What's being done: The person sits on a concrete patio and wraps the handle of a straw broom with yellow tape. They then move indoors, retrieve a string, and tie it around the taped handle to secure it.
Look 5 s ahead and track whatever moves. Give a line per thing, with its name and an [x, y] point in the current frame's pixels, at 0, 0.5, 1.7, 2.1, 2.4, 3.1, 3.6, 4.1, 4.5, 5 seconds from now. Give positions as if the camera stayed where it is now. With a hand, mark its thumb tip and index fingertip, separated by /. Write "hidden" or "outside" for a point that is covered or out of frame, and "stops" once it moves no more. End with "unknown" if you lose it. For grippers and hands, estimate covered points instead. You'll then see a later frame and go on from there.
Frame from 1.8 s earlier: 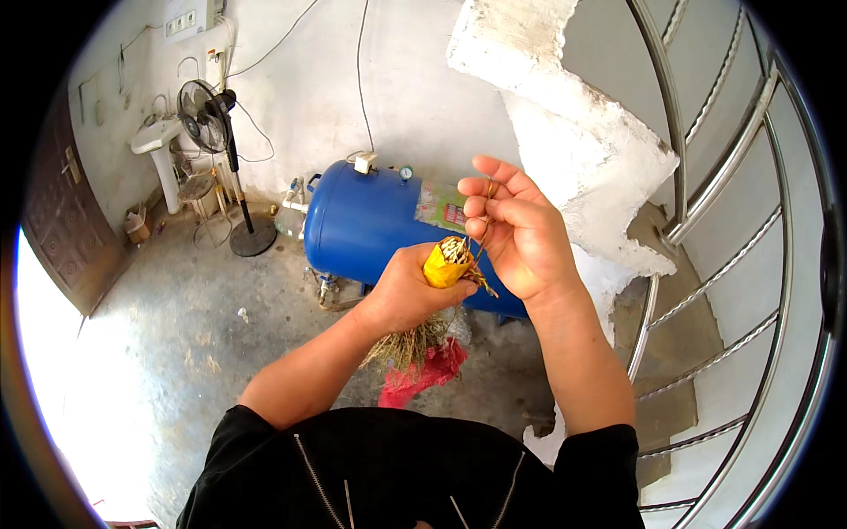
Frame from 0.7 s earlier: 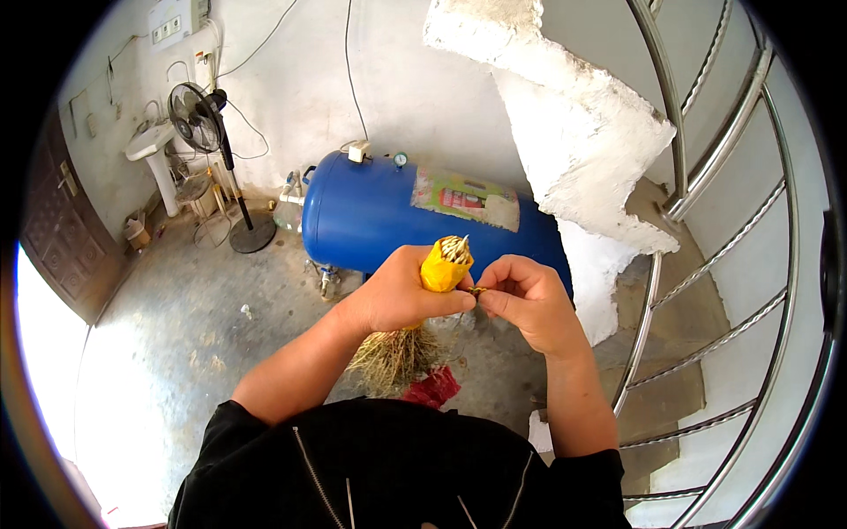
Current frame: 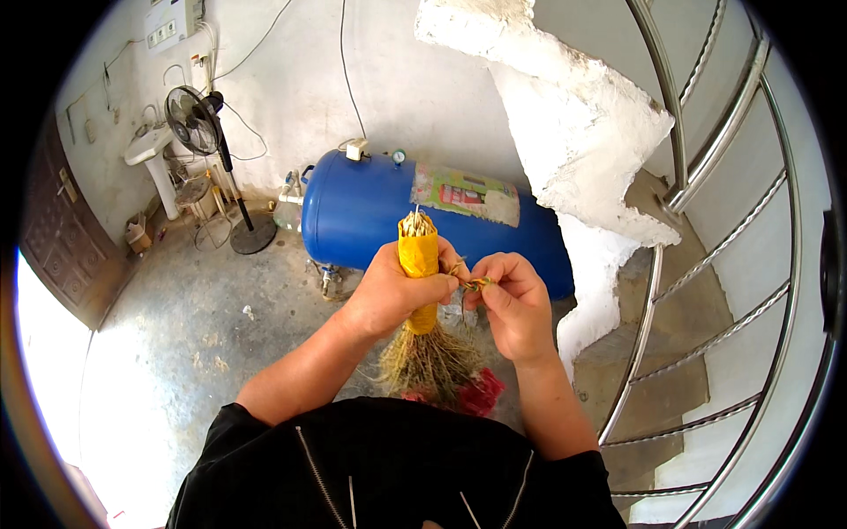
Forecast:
straw broom with yellow taped handle: [422, 315] [419, 321] [425, 309] [442, 316] [442, 317] [415, 301] [433, 325] [429, 315] [423, 309] [418, 309]
yellow and black string: [470, 280] [490, 275] [503, 275] [500, 289] [499, 291] [493, 320] [488, 326] stops
red mesh bag: [474, 394] [450, 381] [446, 363] [454, 366] [459, 369] [412, 364] [424, 375] [424, 371] [410, 372] [399, 373]
left hand: [455, 286]/[447, 275] [474, 293]/[468, 273] [480, 281]/[471, 266] [493, 299]/[487, 282] [488, 298]/[483, 284] [473, 305]/[474, 290] [475, 314]/[475, 299] [480, 310]/[481, 286] [483, 318]/[482, 295] [478, 311]/[472, 288]
right hand: [485, 287]/[490, 279] [487, 274]/[489, 264] [525, 278]/[526, 260] [510, 292]/[514, 277] [505, 296]/[509, 284] [496, 311]/[501, 303] [500, 316]/[500, 306] [503, 310]/[515, 301] [500, 321]/[523, 304] [499, 315]/[526, 302]

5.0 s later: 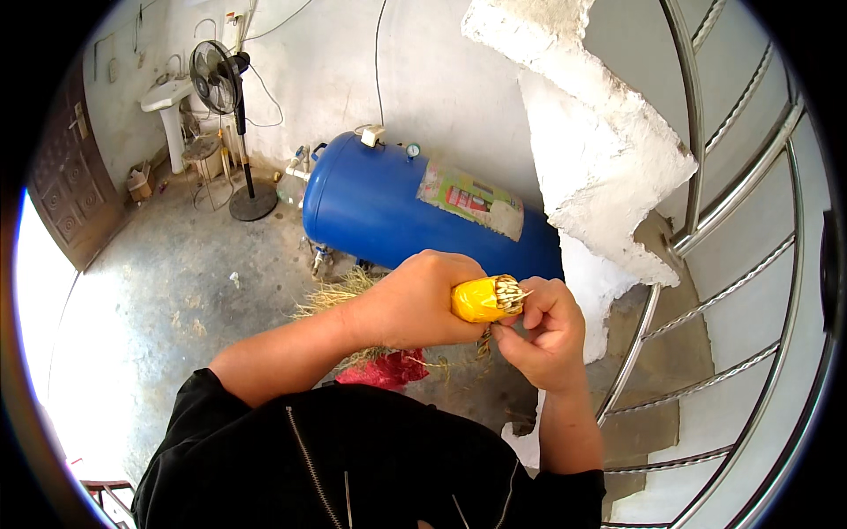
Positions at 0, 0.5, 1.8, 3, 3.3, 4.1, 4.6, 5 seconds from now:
straw broom with yellow taped handle: [417, 308] [413, 288] [420, 328] [97, 417] [120, 455] [112, 443] [104, 425] [106, 422]
yellow and black string: [486, 340] [484, 303] [486, 285] [112, 310] hidden [139, 166] [190, 157] [182, 252]
red mesh bag: [386, 370] [385, 360] [434, 415] [148, 472] [116, 484] [125, 420] [117, 376] [121, 380]
left hand: [478, 320]/[475, 296] [468, 277]/[469, 258] [466, 288]/[461, 278] [103, 395]/[97, 383] [141, 434]/[134, 406] [126, 405]/[120, 394] [110, 384]/[104, 379] [88, 376]/[85, 377]
right hand: [497, 328]/[528, 320] [497, 289]/[501, 280] [506, 283]/[512, 279] [101, 245]/[96, 253] unknown

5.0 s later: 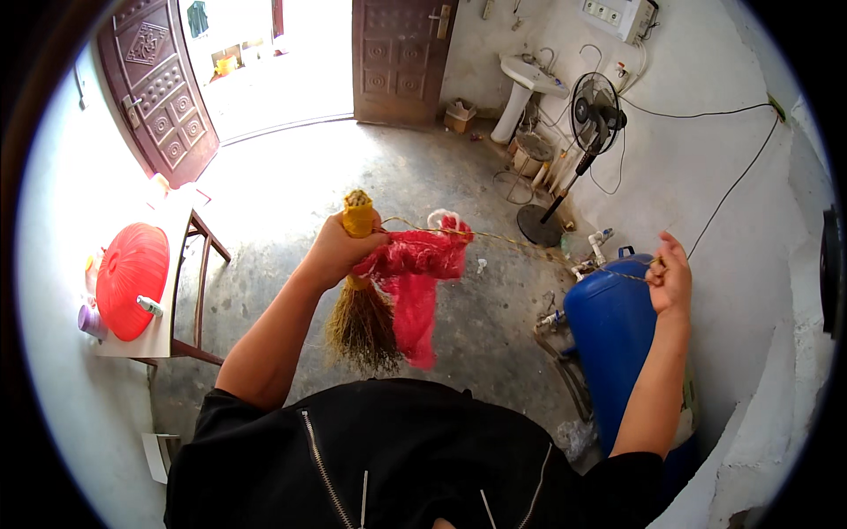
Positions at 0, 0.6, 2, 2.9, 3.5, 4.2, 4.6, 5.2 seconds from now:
straw broom with yellow taped handle: [359, 282] [334, 262] [185, 292] [292, 210] [417, 220] [460, 195] [369, 151] [177, 103]
yellow and black string: [543, 254] [584, 265] [519, 341] hidden hidden hidden hidden hidden
red mesh bag: [416, 278] [404, 290] [283, 302] [401, 223] [449, 333] hidden hidden hidden
left hand: [388, 238]/[381, 233] [368, 251]/[365, 240] [206, 240]/[200, 237] [350, 162]/[337, 157] [470, 201]/[461, 190] [473, 134]/[463, 135] [364, 99]/[356, 101] [135, 81]/[135, 90]
right hand: [664, 247]/[663, 239] [661, 275]/[663, 273] [753, 358]/[757, 352] [422, 337]/[449, 286] [471, 372]/[476, 366] [562, 406]/[579, 399] [380, 227]/[396, 177] [376, 196]/[391, 189]

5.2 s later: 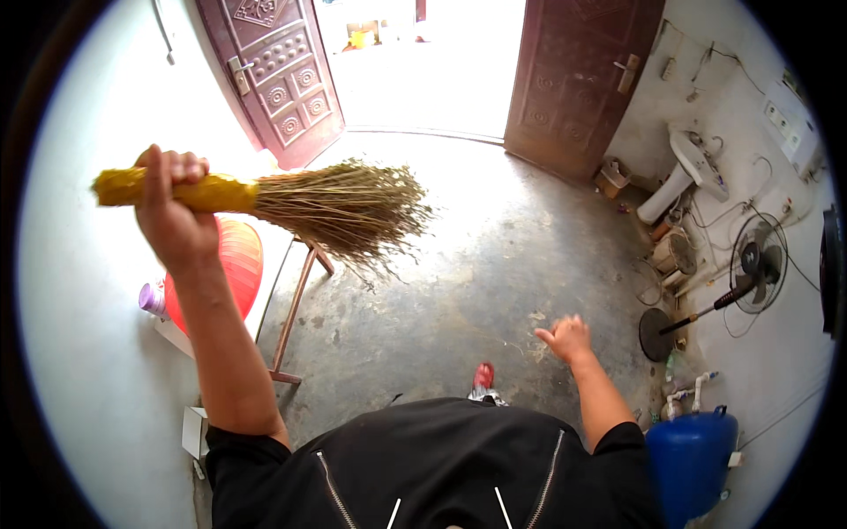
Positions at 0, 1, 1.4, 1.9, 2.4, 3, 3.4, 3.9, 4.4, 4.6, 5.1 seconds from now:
straw broom with yellow taped handle: [262, 198] [403, 75] [410, 71] [442, 48] [439, 36] [412, 31] [420, 27] [431, 23] [431, 19] [429, 20] [422, 20]
yellow and black string: hidden hidden [461, 59] [468, 45] [454, 33] [441, 23] [436, 14] [443, 14] [440, 14] [437, 15] [434, 17]
left hand: [153, 149]/[160, 163] [405, 52]/[395, 51] [422, 64]/[422, 54] [457, 45]/[460, 43] [452, 31]/[449, 31] [423, 23]/[423, 26] [427, 19]/[426, 21] [436, 15]/[436, 19] [439, 14]/[438, 14] [435, 12]/[437, 15] [427, 13]/[430, 15]
right hand: [538, 335]/[555, 324] [497, 166]/[502, 159] [444, 62]/[443, 63] [459, 53]/[450, 36] [452, 39]/[450, 38] [442, 21]/[442, 23] [437, 12]/[437, 13] [445, 13]/[445, 14] [440, 13]/[441, 13] stops

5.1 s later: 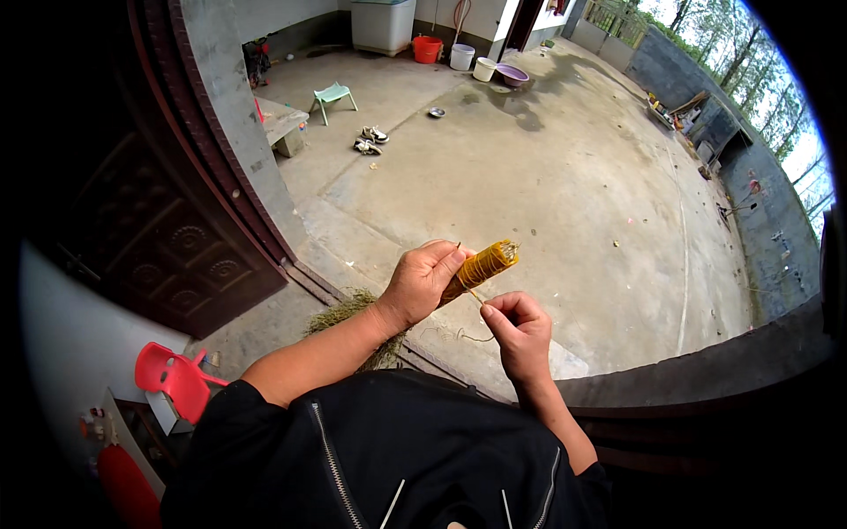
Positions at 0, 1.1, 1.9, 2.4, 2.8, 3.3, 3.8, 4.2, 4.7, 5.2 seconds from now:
straw broom with yellow taped handle: [413, 302] [420, 364] [432, 379] [434, 382] [435, 365] [444, 369] [441, 369] [441, 371] [448, 379] [446, 384]
yellow and black string: [474, 295] [484, 353] [470, 371] [458, 395] [479, 357] [473, 362] [476, 378] [475, 378] [482, 366] [471, 366]
left hand: [459, 252]/[470, 261] [484, 365]/[477, 366] [479, 350]/[472, 363] [479, 339]/[480, 355] [473, 355]/[472, 348] [466, 368]/[466, 381] [457, 353]/[454, 370] [458, 351]/[455, 370] [465, 366]/[453, 382] [471, 376]/[462, 395]
right hand: [485, 308]/[489, 309] [494, 341]/[499, 337] [510, 371]/[497, 359] [478, 380]/[466, 378] [491, 352]/[494, 348] [477, 349]/[481, 347] [502, 371]/[499, 360] [508, 371]/[507, 364] [506, 346]/[507, 345] [478, 349]/[477, 341]

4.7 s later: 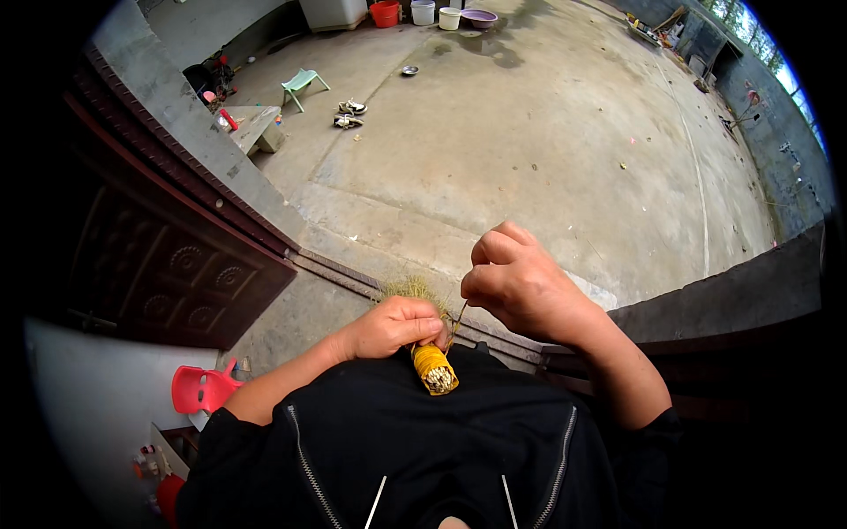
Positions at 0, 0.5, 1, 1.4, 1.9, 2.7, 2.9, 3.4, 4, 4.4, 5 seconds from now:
yellow and black string: [457, 321] [446, 323] [443, 325] [443, 323] [447, 337] [454, 336] [456, 335] [450, 326] [448, 342] [456, 334] [467, 324]
left hand: [440, 324]/[431, 344] [449, 335]/[446, 357] [444, 317]/[432, 345] [450, 342]/[451, 346] [454, 348]/[462, 336] [448, 337]/[446, 325] [451, 335]/[452, 324] [446, 330]/[450, 319] [449, 324]/[450, 334] [450, 327]/[463, 323] [461, 329]/[472, 338]
right hand: [478, 295]/[477, 293] [448, 302]/[445, 293] [461, 333]/[466, 323] [491, 348]/[492, 343] [444, 320]/[452, 310] [451, 322]/[451, 332] [454, 323]/[456, 331] [453, 331]/[455, 327] [457, 336]/[456, 323] [463, 326]/[471, 320] [468, 297]/[474, 298]

